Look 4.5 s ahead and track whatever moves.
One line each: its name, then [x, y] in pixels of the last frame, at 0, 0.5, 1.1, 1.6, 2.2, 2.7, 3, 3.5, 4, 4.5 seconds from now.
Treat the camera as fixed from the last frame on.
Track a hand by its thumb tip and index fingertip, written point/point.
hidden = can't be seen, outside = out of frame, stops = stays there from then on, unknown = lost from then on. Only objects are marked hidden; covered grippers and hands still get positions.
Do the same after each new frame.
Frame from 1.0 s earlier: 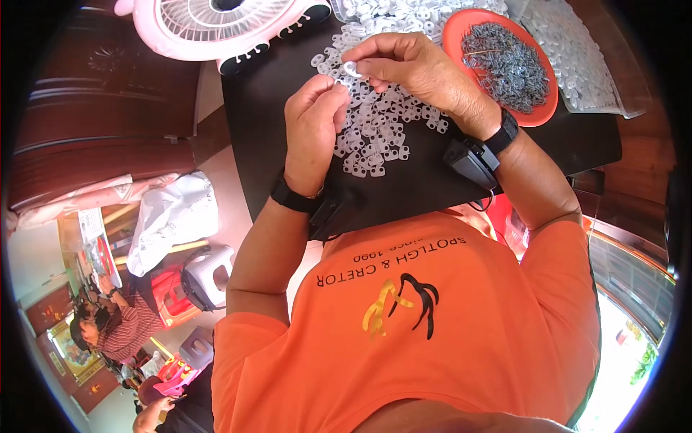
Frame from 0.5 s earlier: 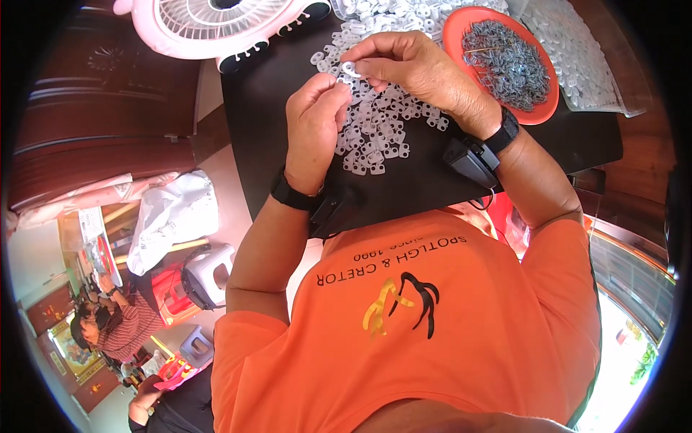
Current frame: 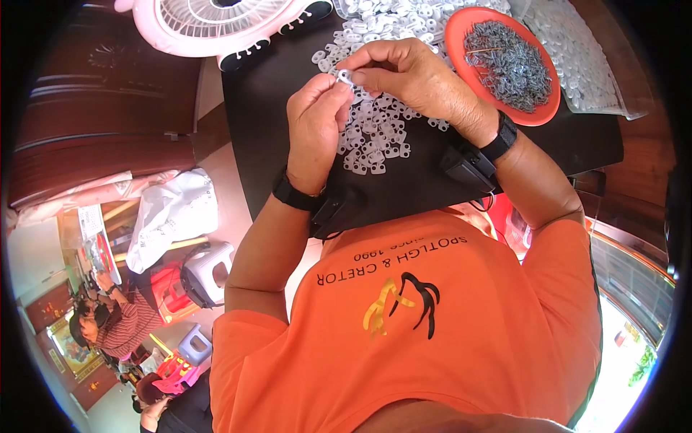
small white plastic clip: [345, 78] [346, 80] [348, 84] [419, 36] outside hidden hidden hidden hidden hidden
small white plastic clip: hidden hidden hidden hidden hidden hidden hidden [352, 65] [343, 71] [346, 80]
left hand: [344, 85]/[352, 98] [344, 83]/[356, 99] [331, 80]/[358, 88] [335, 86]/[362, 97] [311, 76]/[333, 86] [298, 68]/[321, 75] [303, 65]/[325, 72] [331, 72]/[355, 85] [342, 77]/[353, 85] [346, 87]/[352, 101]
right hand: [356, 80]/[343, 72] [356, 79]/[341, 73] [353, 97]/[337, 73] [353, 97]/[348, 86] outside [417, 24]/[411, 15] [378, 66]/[373, 61] [360, 66]/[353, 61] [357, 78]/[346, 66] [361, 85]/[350, 75]

